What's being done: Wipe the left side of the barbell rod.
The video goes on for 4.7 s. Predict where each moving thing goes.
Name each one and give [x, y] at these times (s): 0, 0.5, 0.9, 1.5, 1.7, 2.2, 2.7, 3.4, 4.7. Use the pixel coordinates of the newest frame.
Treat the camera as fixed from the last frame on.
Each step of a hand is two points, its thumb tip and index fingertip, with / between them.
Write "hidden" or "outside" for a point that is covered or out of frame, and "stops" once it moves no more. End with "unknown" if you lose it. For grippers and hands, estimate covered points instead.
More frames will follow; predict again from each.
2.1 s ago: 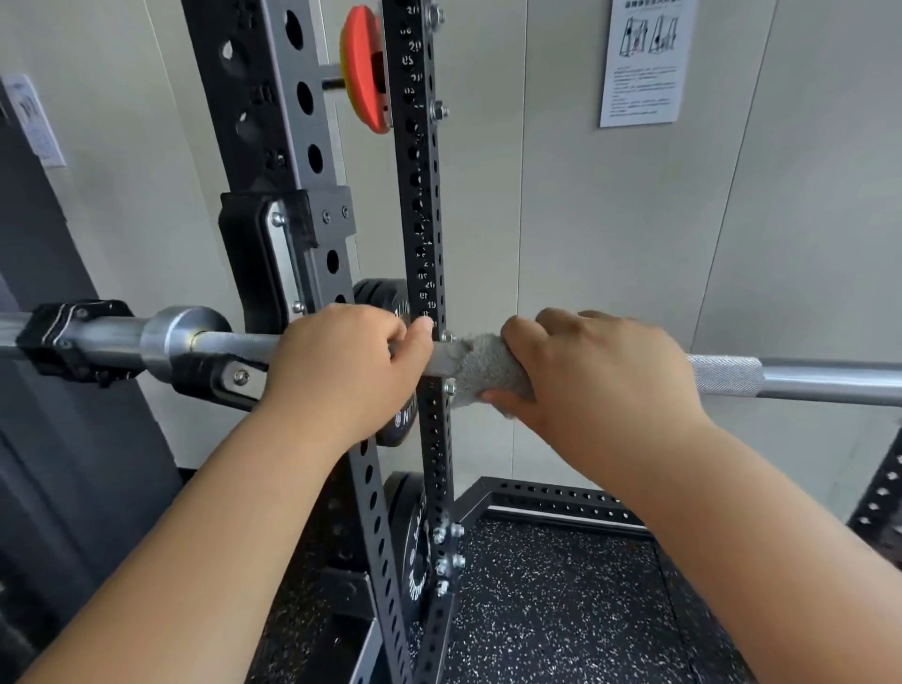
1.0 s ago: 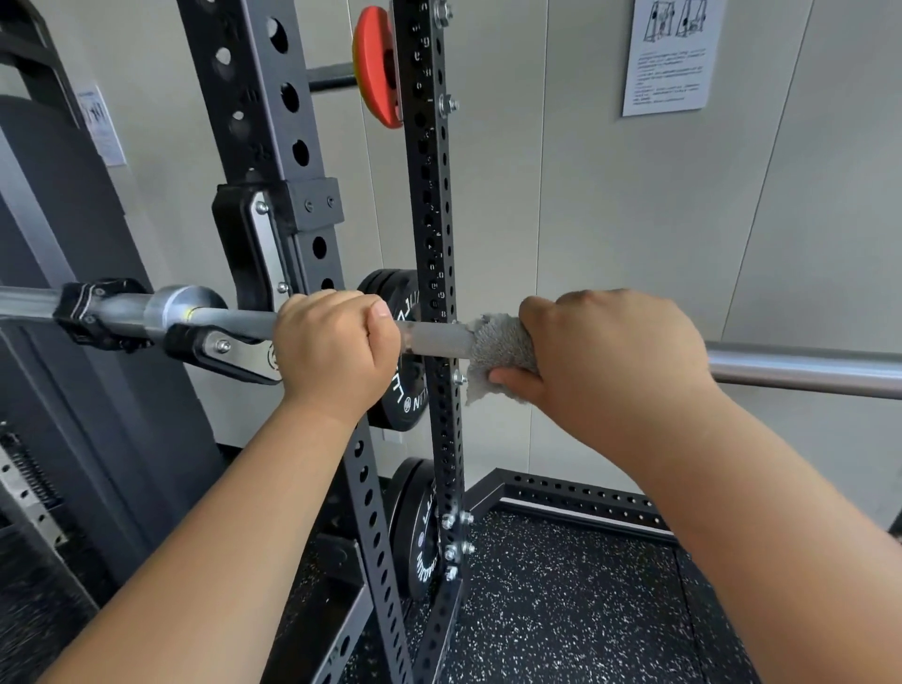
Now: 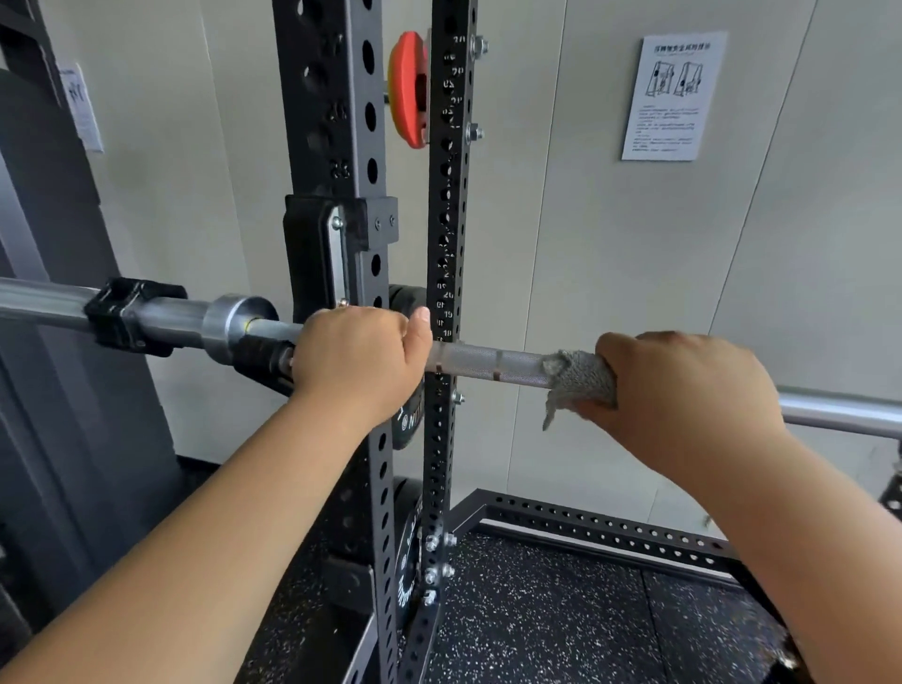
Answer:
gray cleaning cloth: [578, 381] [569, 380] [499, 374] [548, 386] [623, 375] [625, 376] [463, 372] [380, 345] [203, 260]
steel barbell with black clamp: [465, 361] [461, 360] [449, 358] [491, 364] [517, 369] [505, 367] [437, 357] [311, 340] [230, 335]
left hand: [418, 302]/[388, 362] [400, 314]/[393, 354] [400, 316]/[396, 349] [474, 315]/[422, 370] [477, 315]/[429, 369] [458, 322]/[439, 355] [401, 285]/[419, 297] [224, 292]/[251, 289] [194, 312]/[210, 342]
right hand: [554, 393]/[625, 379] [542, 394]/[617, 387] [520, 387]/[536, 369] [530, 415]/[583, 376] [607, 375]/[687, 396] [589, 401]/[696, 410] [447, 404]/[497, 365] [366, 329]/[436, 356] [179, 269]/[247, 271]

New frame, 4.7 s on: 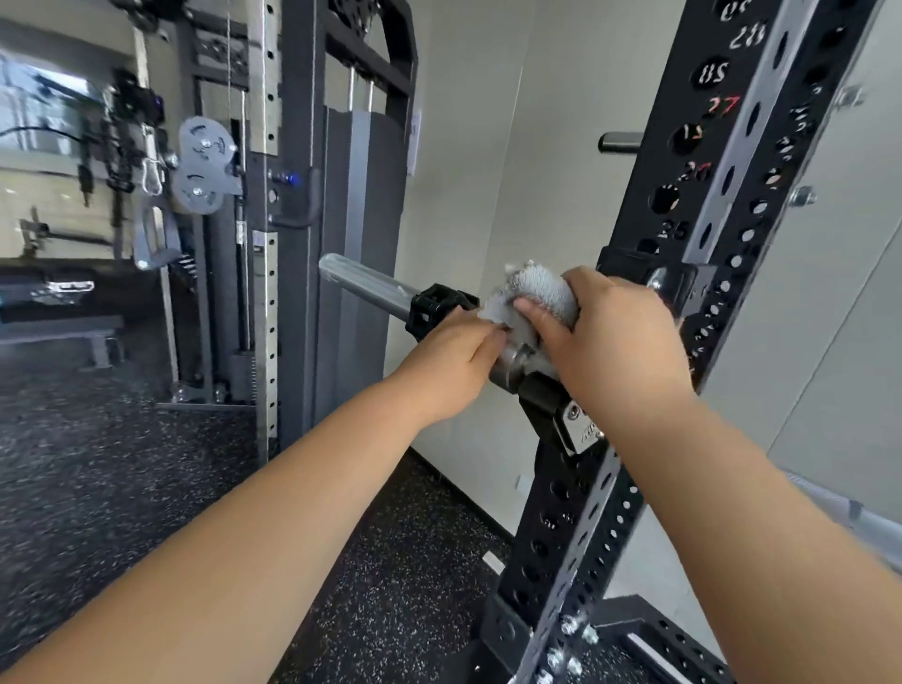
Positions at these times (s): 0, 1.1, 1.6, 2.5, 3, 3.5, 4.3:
gray cleaning cloth: [533, 296] [471, 277] [495, 324] [487, 336] [495, 312] [485, 300] [482, 256]
steel barbell with black clamp: [513, 361] [492, 344] [478, 338] [471, 332] [490, 345] stops
left hand: [491, 332]/[497, 362] [466, 350]/[441, 288] [469, 354]/[453, 285] [467, 355]/[428, 296] [457, 339]/[444, 284] [459, 324]/[439, 276] [512, 384]/[449, 318]
right hand: [516, 300]/[561, 313] [466, 258]/[478, 279] [472, 337]/[492, 314] [462, 356]/[493, 343] [475, 320]/[505, 332] [472, 295]/[494, 317] [465, 226]/[494, 236]

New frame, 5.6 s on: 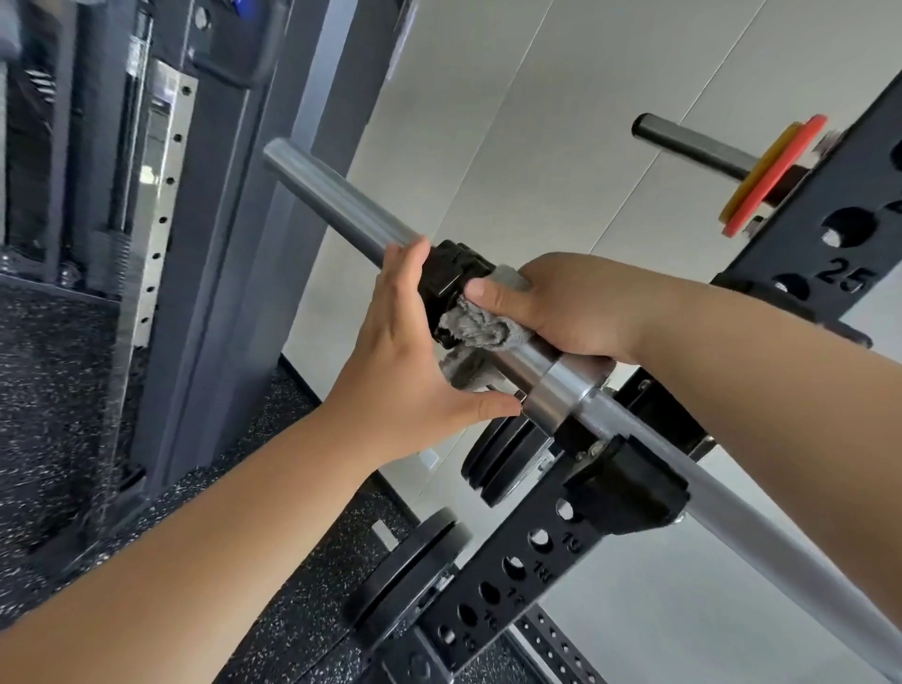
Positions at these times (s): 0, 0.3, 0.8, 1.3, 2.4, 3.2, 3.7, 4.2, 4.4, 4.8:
gray cleaning cloth: [482, 327] [492, 342] [567, 290] [556, 334] [500, 268] [451, 256] [474, 249] [489, 257] [500, 248] [491, 270]
steel barbell with black clamp: [543, 374] [552, 391] [523, 356] stops
left hand: [521, 402]/[433, 244] [505, 404]/[435, 228] [505, 389]/[467, 202] [506, 368]/[408, 232] [497, 373]/[424, 235] [456, 311]/[415, 240] [462, 305]/[434, 244] [467, 327]/[432, 234] [464, 332]/[414, 228] [464, 310]/[416, 244]
right hand: [458, 283]/[510, 336] [464, 315]/[534, 344] [559, 282]/[603, 299] [533, 300]/[595, 335] [498, 234]/[524, 272] [444, 225]/[455, 267] [459, 233]/[467, 275] [475, 241]/[478, 273] [487, 218]/[495, 268] [481, 233]/[513, 279]

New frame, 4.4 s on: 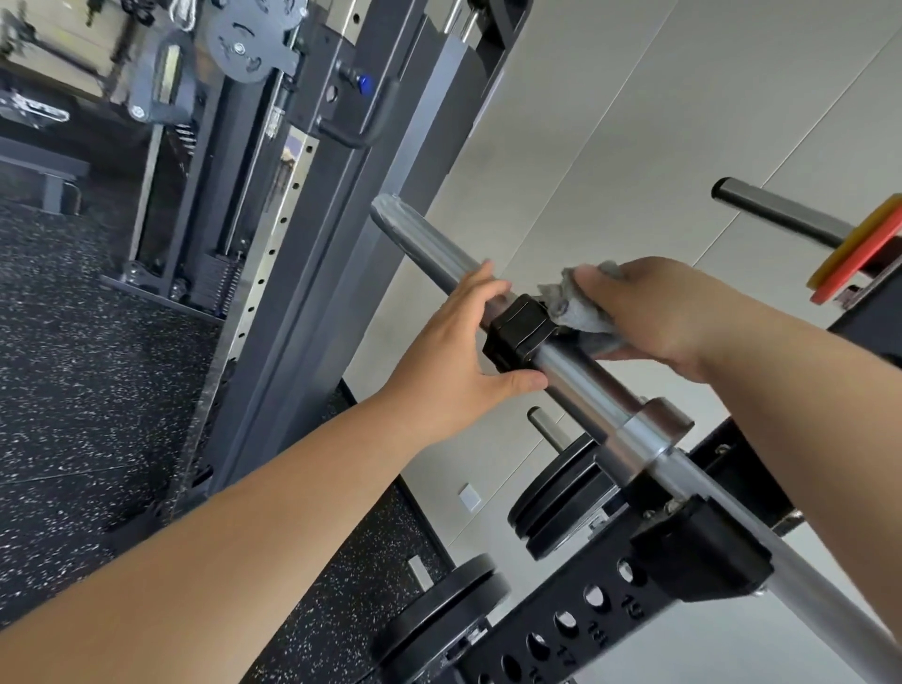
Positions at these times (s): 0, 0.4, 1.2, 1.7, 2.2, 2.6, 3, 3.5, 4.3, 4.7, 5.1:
gray cleaning cloth: [581, 303] [569, 322] [556, 313] [552, 308] [564, 320] [553, 380] [553, 382] [616, 407] [507, 297] [483, 306] [481, 306]
steel barbell with black clamp: [603, 405] [601, 406] [599, 402] [597, 402] [597, 405] [602, 415] [595, 417] [620, 439] [594, 397] stops
left hand: [540, 377]/[501, 280] [543, 357]/[502, 293] [520, 366]/[497, 338] [523, 356]/[501, 317] [524, 369]/[510, 333] [519, 378]/[515, 290] [517, 370]/[499, 315] [590, 431]/[507, 321] [524, 365]/[498, 326] [514, 381]/[486, 321] [492, 353]/[479, 337]
right hand: [570, 276]/[574, 321] [564, 288]/[589, 332] [538, 285]/[558, 326] [532, 271]/[574, 322] [551, 283]/[589, 333] [549, 320]/[584, 368] [555, 311]/[591, 368] [603, 368]/[619, 412] [481, 260]/[512, 294] [481, 311]/[482, 329] [466, 311]/[483, 316]

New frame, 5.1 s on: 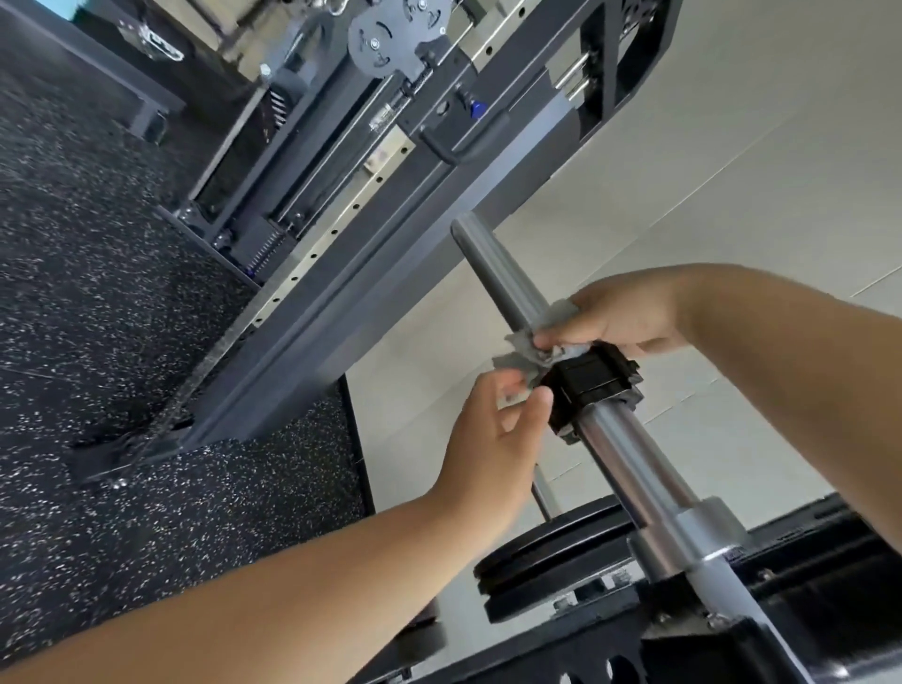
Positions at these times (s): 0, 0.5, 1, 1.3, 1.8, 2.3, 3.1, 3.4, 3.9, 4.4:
gray cleaning cloth: [543, 346] [571, 335] [578, 331] [554, 331] [534, 326] [515, 325] [537, 323] [518, 298] [516, 297] [521, 306]
steel barbell with black clamp: [638, 472] [632, 462] [640, 470] [625, 452] [611, 448] [587, 417] [589, 408] [583, 397] [589, 413] [588, 412]
left hand: [545, 395]/[533, 375] [562, 365]/[515, 340] [611, 355]/[570, 345] [559, 319]/[520, 279] [501, 287]/[486, 247] [479, 295]/[495, 243] [483, 304]/[480, 241] [482, 278]/[502, 233] [497, 266]/[467, 210] [493, 277]/[471, 233]
right hand: [529, 346]/[539, 356] [546, 349]/[550, 359] [542, 335]/[538, 354] [516, 337]/[519, 357] [506, 309]/[505, 335] [495, 298]/[518, 324] [515, 336]/[510, 251] [484, 305]/[493, 280] [482, 298]/[493, 260] [485, 313]/[499, 255]

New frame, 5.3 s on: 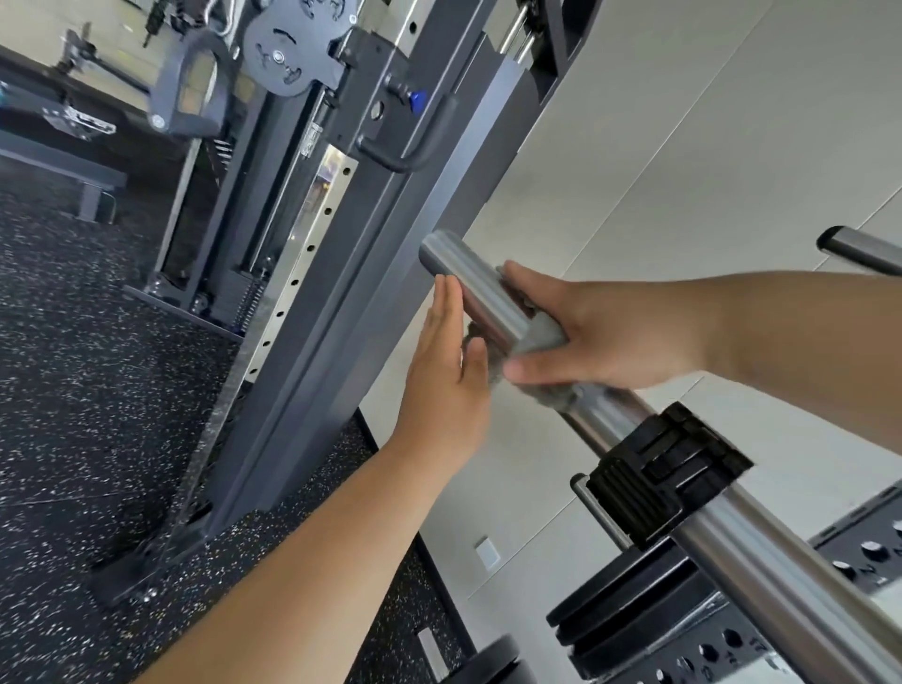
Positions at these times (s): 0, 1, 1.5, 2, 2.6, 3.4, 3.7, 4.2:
gray cleaning cloth: [536, 353] [489, 335] [468, 321] [463, 313] [459, 295] [474, 311] [456, 295] [464, 297]
steel barbell with black clamp: [662, 472] [625, 421] [605, 408] [602, 411] [604, 412] [605, 414] [600, 418] [612, 423]
left hand: [475, 335]/[449, 270] [418, 326]/[426, 264] [423, 324]/[402, 242] [421, 331]/[398, 249] [517, 316]/[477, 274] [522, 329]/[414, 267] [504, 342]/[448, 269] [544, 347]/[450, 261]
right hand: [499, 375]/[492, 286] [470, 326]/[458, 275] [438, 279]/[455, 282] [428, 283]/[471, 296] [421, 273]/[449, 289] [449, 288]/[461, 304] [428, 268]/[436, 277] [432, 259]/[433, 263]

